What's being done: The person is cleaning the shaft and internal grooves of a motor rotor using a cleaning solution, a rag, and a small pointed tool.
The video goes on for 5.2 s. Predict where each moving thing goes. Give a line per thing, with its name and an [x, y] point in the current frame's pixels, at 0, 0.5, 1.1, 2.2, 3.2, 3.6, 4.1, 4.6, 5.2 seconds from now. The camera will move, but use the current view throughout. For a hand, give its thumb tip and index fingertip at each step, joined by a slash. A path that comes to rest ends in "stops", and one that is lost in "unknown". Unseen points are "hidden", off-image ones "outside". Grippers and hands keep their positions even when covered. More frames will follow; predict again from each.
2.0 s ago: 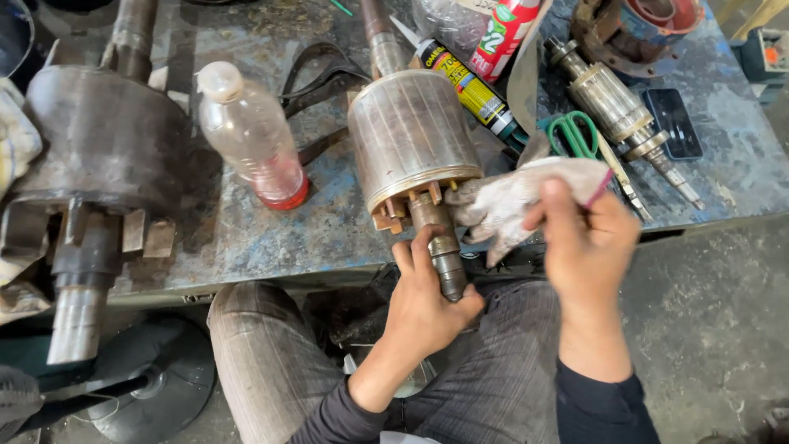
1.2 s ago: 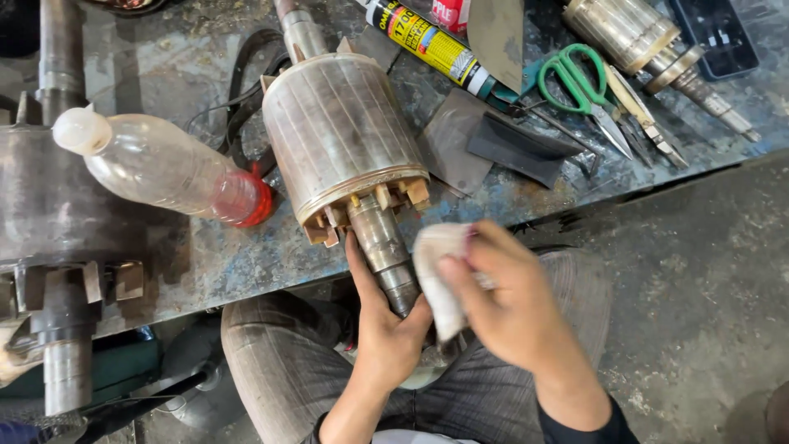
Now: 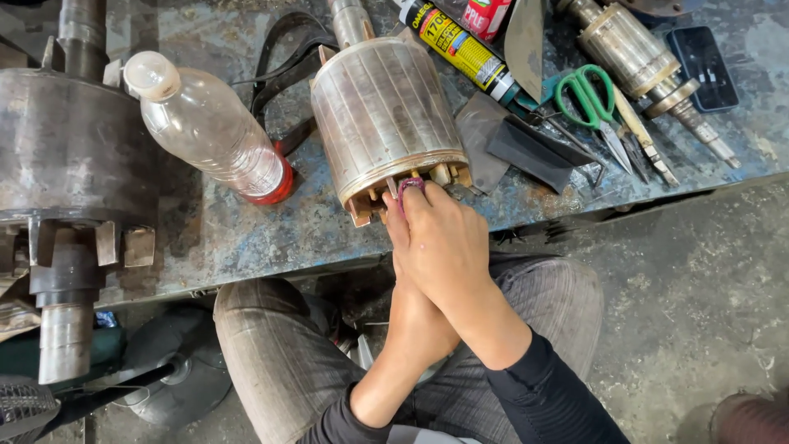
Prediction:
silver motor rotor with copper end ring: [388, 123] [387, 129] [384, 128] [375, 135] [376, 127] [386, 132] stops
white glove rag with purple cuff: [412, 187] [404, 192] [403, 172] [407, 180] [435, 143] [431, 230] [403, 190] [396, 191] [391, 200]
left hand: [382, 267]/[341, 225] [454, 274]/[374, 197] [459, 277]/[397, 215] [456, 289]/[388, 213] [461, 285]/[382, 213] [451, 292]/[379, 227] [469, 282]/[398, 208] [464, 293]/[388, 217] [463, 300]/[385, 220]
right hand: [387, 204]/[410, 214] [389, 205]/[404, 205] [392, 207]/[413, 218] [408, 212]/[411, 212] [429, 20]/[451, 44] [413, 252]/[422, 236] [374, 201]/[402, 225] [376, 203]/[399, 219] [374, 202]/[393, 219]

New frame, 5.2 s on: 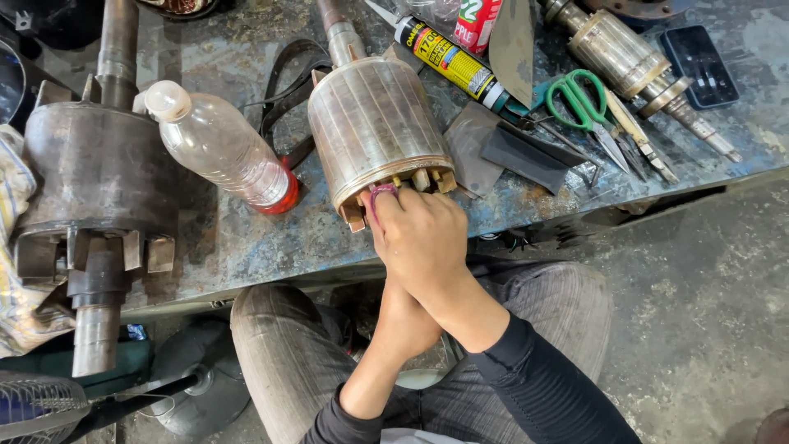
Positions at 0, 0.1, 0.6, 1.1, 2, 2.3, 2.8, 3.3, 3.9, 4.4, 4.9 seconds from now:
silver motor rotor with copper end ring: [378, 136] [380, 137] [373, 134] [341, 141] [325, 145] [326, 145] [319, 147] [330, 142] [345, 140] stops
white glove rag with purple cuff: [383, 194] [380, 202] [491, 245] [386, 236] [339, 197] [334, 193] [340, 195] [355, 197] [399, 185] [395, 181] [391, 179]
left hand: [457, 287]/[381, 214] [456, 291]/[380, 216] [440, 285]/[367, 219] [406, 292]/[337, 227] [393, 295]/[346, 227] [396, 292]/[344, 227] [396, 287]/[354, 232] [410, 286]/[342, 233] [430, 284]/[367, 234] [430, 283]/[369, 237] [436, 280]/[365, 233]
right hand: [367, 196]/[387, 212] [370, 206]/[385, 223] [497, 216]/[495, 238] [372, 257]/[390, 257] [306, 214]/[355, 231] [310, 202]/[346, 228] [314, 207]/[349, 227] [329, 196]/[365, 233] [390, 204]/[406, 211] [390, 198]/[395, 209] [388, 187]/[410, 203]

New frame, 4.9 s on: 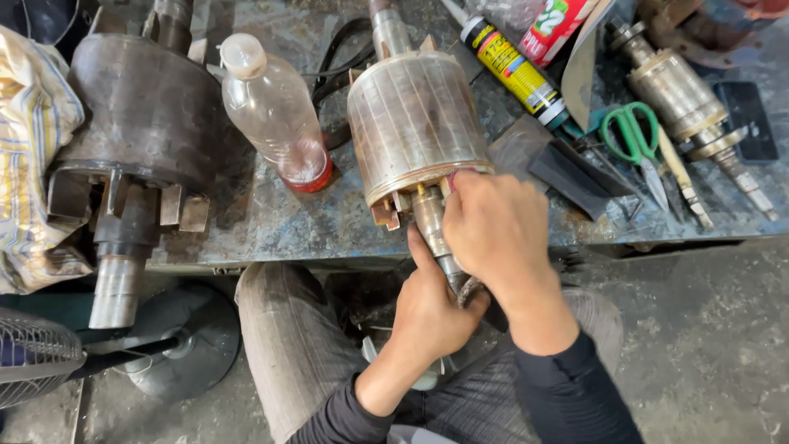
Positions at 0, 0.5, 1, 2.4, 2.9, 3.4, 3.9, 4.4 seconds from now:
silver motor rotor with copper end ring: [417, 130] [411, 129] [406, 133] [405, 138] [407, 136] [414, 133] [432, 133] [437, 130]
white glove rag with purple cuff: [456, 181] [499, 125] [580, 285] [524, 321] [528, 333] [533, 340] [528, 265] [511, 226]
left hand: [486, 291]/[413, 231] [481, 285]/[400, 225] [464, 293]/[394, 228] [517, 316]/[520, 299] [543, 326]/[523, 301] [538, 341]/[505, 328] [534, 275]/[509, 238] [509, 270]/[452, 224]
right hand: [453, 190]/[469, 209] [530, 61]/[580, 101] [613, 299]/[629, 285] [548, 317]/[554, 307] [555, 313]/[532, 289] [624, 361]/[579, 346] [633, 256]/[616, 255] [535, 141]/[510, 154]

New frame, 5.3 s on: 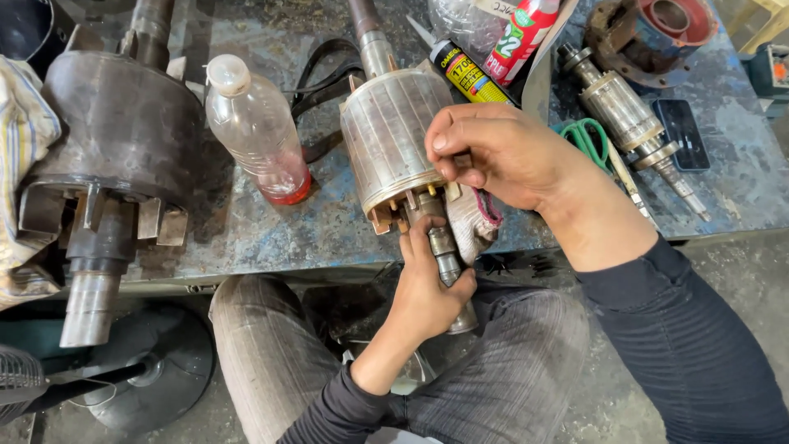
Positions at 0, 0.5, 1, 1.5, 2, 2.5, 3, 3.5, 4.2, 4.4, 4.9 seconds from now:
white glove rag with purple cuff: [471, 222] [465, 219] [467, 229] [458, 233] [460, 217] [465, 218] [470, 215] [464, 218] [470, 221] [475, 224] [456, 225]
left hand: [470, 274]/[440, 221] [465, 271]/[436, 220] [467, 273]/[439, 222] [460, 271]/[431, 222] [462, 274]/[435, 222] [463, 275]/[437, 224] [464, 274]/[439, 221] [463, 274]/[440, 222] [454, 274]/[432, 224] [457, 276]/[432, 229] [451, 277]/[426, 228]
right hand: [435, 143]/[430, 153] [431, 148]/[429, 156] [408, 175]/[417, 180] [419, 180]/[428, 184] [451, 129]/[456, 134] [453, 122]/[456, 129] [487, 118]/[487, 126] [449, 133]/[451, 142] [538, 152]/[517, 163] [594, 176]/[565, 187] [496, 177]/[461, 180]

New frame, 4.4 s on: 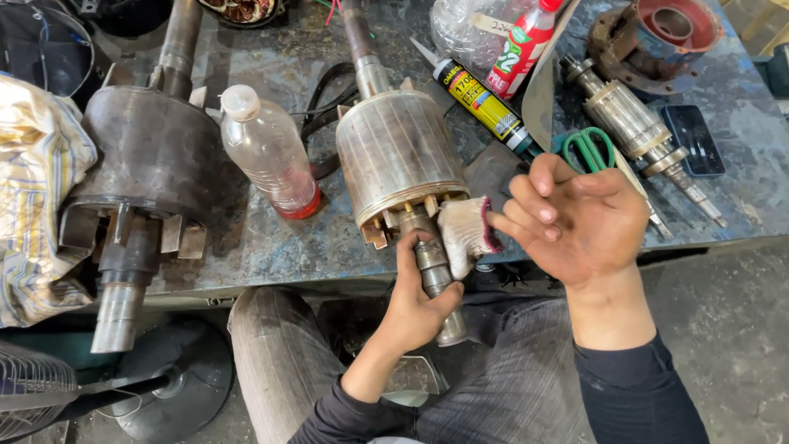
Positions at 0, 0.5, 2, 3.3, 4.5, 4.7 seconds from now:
silver motor rotor with copper end ring: [401, 157] [399, 159] [381, 164] [360, 166] [373, 157] [369, 157]
white glove rag with purple cuff: [466, 232] [450, 234] [459, 304] [439, 284] [426, 232] [423, 233]
left hand: [459, 285]/[434, 240] [454, 286]/[429, 239] [420, 292]/[389, 254] [405, 270]/[419, 241] [424, 267]/[379, 230] [425, 266]/[379, 230]
right hand: [578, 183]/[549, 194] [486, 188]/[454, 191] [505, 311]/[500, 308] [448, 251]/[442, 252] [420, 207]/[414, 132] [417, 205]/[408, 132]

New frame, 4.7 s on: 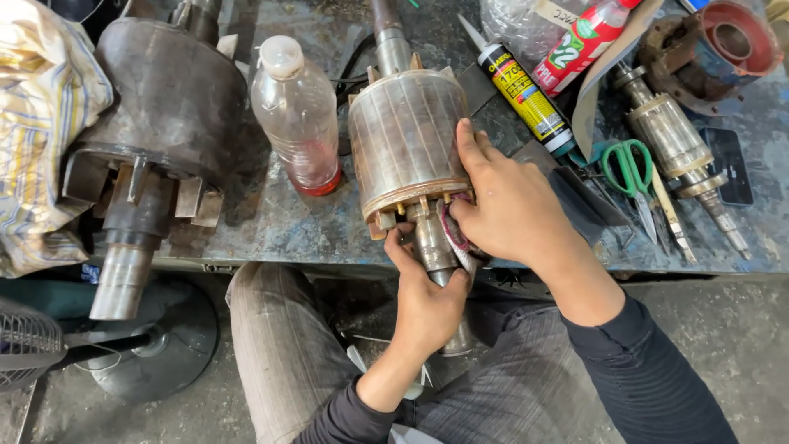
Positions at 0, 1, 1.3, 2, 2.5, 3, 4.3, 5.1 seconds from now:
silver motor rotor with copper end ring: [412, 144] [411, 144] [410, 146] [431, 148] [439, 147] [425, 145] [416, 146] [423, 146]
white glove rag with purple cuff: [460, 234] [460, 232] [458, 232] [480, 232] [488, 231] [480, 230] stops
left hand: [455, 269]/[408, 224] [458, 269]/[413, 230] [454, 272]/[409, 224] [477, 271]/[429, 219] [478, 270]/[441, 215] [470, 267]/[431, 213] [461, 271]/[426, 217] [470, 271]/[436, 215]
right hand: [458, 204]/[458, 122] [457, 200]/[454, 119] [459, 203]/[451, 129] [494, 200]/[478, 127] [504, 206]/[489, 132] [485, 190]/[484, 154] [503, 187]/[470, 132] [500, 193]/[468, 128]

